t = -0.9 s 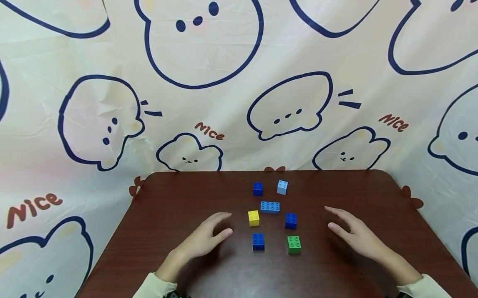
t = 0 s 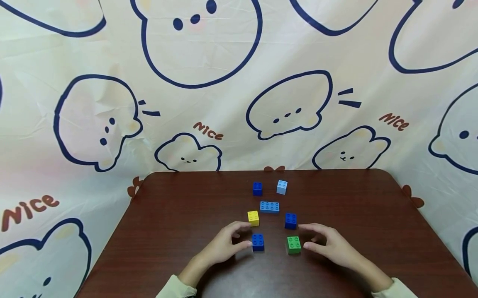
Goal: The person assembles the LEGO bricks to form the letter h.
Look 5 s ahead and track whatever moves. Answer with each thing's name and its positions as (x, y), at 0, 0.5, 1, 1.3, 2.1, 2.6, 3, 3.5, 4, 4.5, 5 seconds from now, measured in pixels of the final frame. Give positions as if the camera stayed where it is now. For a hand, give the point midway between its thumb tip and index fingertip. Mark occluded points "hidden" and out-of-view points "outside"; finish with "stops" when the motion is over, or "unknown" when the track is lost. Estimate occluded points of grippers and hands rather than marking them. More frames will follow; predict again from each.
dark blue square brick: (258, 243) (258, 243) (259, 242) (258, 242) (261, 241) (265, 242) (268, 242) (267, 243) (270, 248) stops
green square brick: (294, 244) (294, 244) (294, 244) (293, 244) (291, 240) (284, 237) (279, 235) (274, 234) (270, 235) stops
left hand: (248, 234) (253, 235) (253, 240) (252, 241) (254, 241) (259, 241) stops
right hand: (297, 235) (289, 240) (286, 242) (287, 241) (285, 237) (279, 233) (273, 232) (270, 230) (265, 233) stops

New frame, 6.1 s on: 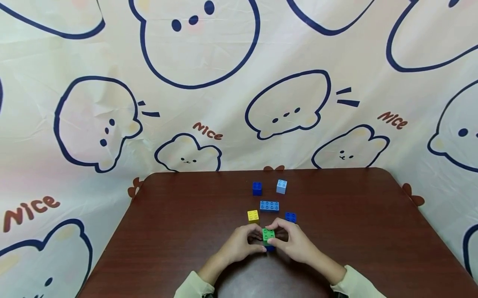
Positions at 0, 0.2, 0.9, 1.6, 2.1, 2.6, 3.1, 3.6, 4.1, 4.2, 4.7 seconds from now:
dark blue square brick: (270, 248) (270, 248) (270, 249) (265, 248) (261, 248) (260, 248) (255, 249) (245, 247) (236, 241) (234, 239) (228, 231)
green square brick: (268, 236) (268, 236) (268, 236) (264, 237) (259, 237) (258, 237) (253, 238) (242, 236) (233, 230) (231, 228) (224, 219)
left hand: (262, 243) (262, 242) (262, 243) (258, 243) (252, 244) (251, 244) (247, 244) (237, 242) (227, 237) (226, 235) (219, 226)
right hand: (261, 236) (262, 236) (262, 235) (276, 218) (283, 211) (283, 213) (283, 217) stops

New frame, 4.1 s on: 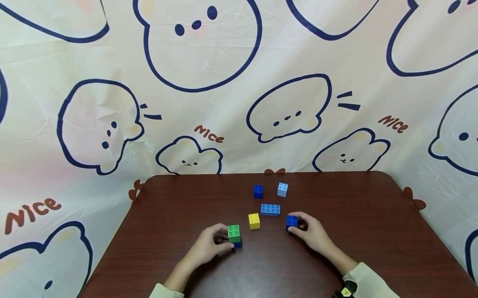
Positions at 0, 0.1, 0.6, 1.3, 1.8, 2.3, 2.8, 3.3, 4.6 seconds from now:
dark blue square brick: (238, 244) (236, 242) (229, 234) stops
green square brick: (234, 233) (232, 230) (224, 222) stops
left hand: (228, 240) (227, 238) (219, 229) (218, 227) (218, 236) (230, 242) (243, 236) (245, 225) (253, 223)

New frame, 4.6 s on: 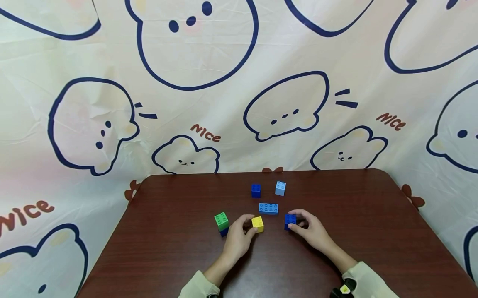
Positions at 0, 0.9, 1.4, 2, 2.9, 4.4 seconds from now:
dark blue square brick: (291, 220) (292, 221) (290, 223) (285, 228) (281, 231) (280, 230)
yellow square brick: (258, 223) (267, 232) (274, 235) (278, 239) (280, 242) (280, 243)
left hand: (251, 223) (261, 231) (268, 234) (273, 237) stops
right hand: (283, 220) (286, 218) (285, 220) (280, 226) (275, 229) (273, 228)

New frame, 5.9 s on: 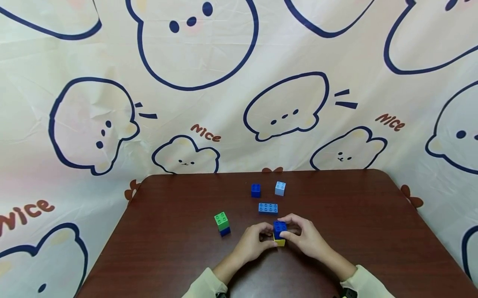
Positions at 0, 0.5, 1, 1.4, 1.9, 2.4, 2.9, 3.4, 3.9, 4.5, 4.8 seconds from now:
left hand: (272, 237) (272, 238) (272, 238) (272, 238) (271, 238) (264, 236) (255, 244) (233, 250) (211, 239) (216, 223) (218, 224)

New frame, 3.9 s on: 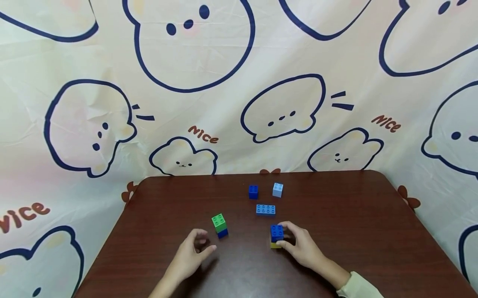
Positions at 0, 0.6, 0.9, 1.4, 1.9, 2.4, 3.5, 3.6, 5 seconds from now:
dark blue square brick: (222, 233) (222, 233) (225, 232) (227, 236) (238, 241) (246, 243) (253, 242) stops
green square brick: (219, 222) (219, 222) (219, 222) (223, 225) (235, 229) (244, 230) (251, 231) stops
left hand: (208, 241) (214, 225) (216, 226) (220, 228) (231, 232) (240, 234) (247, 234) stops
right hand: (272, 236) (271, 236) (271, 236) (271, 236) (268, 234) (266, 233) (262, 234) (263, 234) (268, 207)

